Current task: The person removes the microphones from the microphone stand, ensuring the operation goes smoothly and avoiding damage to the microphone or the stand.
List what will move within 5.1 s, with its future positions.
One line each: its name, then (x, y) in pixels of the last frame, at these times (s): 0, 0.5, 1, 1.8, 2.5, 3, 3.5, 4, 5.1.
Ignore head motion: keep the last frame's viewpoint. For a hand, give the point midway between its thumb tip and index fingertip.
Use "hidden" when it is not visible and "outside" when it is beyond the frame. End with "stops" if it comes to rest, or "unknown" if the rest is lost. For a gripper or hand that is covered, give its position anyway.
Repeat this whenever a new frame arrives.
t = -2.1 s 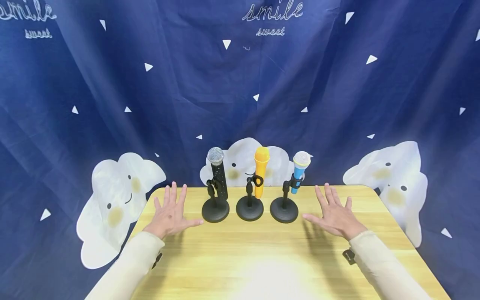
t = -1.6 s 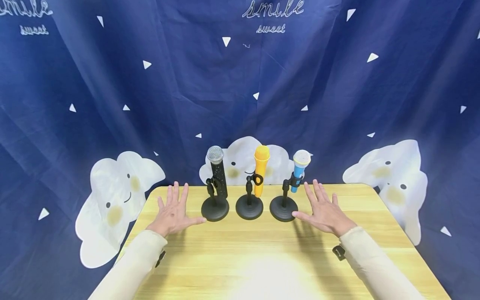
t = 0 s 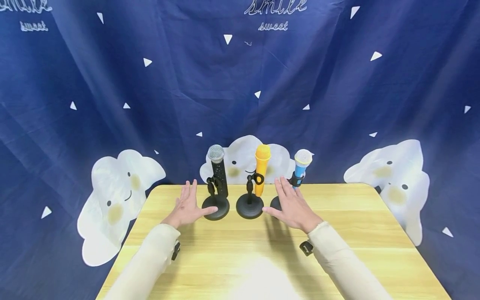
left hand: (203, 194) (206, 191) (208, 184) (207, 178) (208, 177) (208, 176) (208, 174) (210, 177) (211, 178)
right hand: (269, 194) (263, 192) (256, 188) (248, 185) (239, 182) (234, 179) (227, 174) (224, 170) (214, 167)

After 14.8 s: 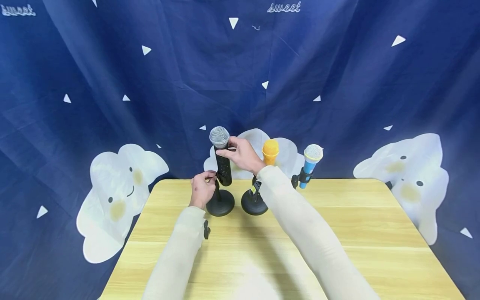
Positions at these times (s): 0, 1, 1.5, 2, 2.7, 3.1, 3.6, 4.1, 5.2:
right hand: (217, 151) (216, 148) (216, 147) (217, 147) (216, 146) (216, 146) (218, 145) (216, 143) (216, 139)

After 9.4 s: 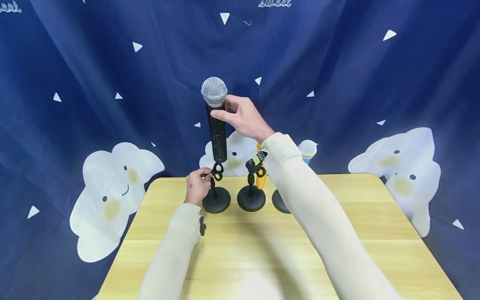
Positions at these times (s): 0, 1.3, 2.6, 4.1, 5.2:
black microphone with silver mesh head: (217, 120) (217, 133) (222, 152) (228, 174) (228, 197)
right hand: (210, 110) (210, 125) (215, 144) (222, 165) (224, 183)

